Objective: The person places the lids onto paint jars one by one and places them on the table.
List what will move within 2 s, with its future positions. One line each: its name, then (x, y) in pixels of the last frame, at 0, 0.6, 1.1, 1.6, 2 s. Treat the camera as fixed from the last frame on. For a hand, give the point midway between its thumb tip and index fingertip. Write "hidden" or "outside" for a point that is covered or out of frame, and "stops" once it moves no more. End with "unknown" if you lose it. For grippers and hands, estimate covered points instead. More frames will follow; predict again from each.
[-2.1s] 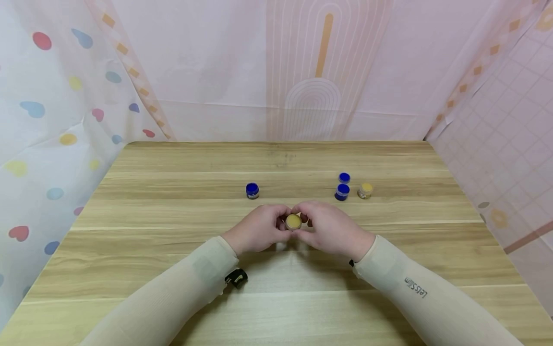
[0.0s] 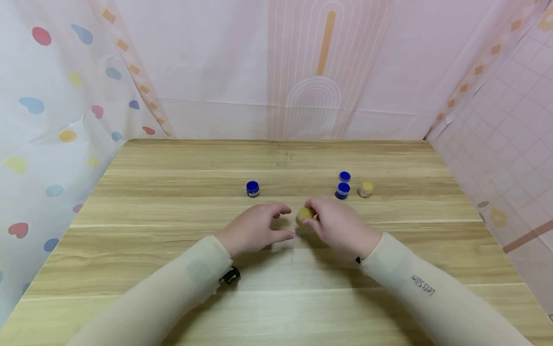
yellow paint jar: (303, 217) (363, 199) (374, 205) stops
yellow jar lid: (305, 213) (364, 196) (377, 201) stops
left hand: (280, 221) (244, 201) (234, 196) (233, 193) (241, 185)
right hand: (292, 218) (348, 202) (360, 203) (361, 200) (358, 195)

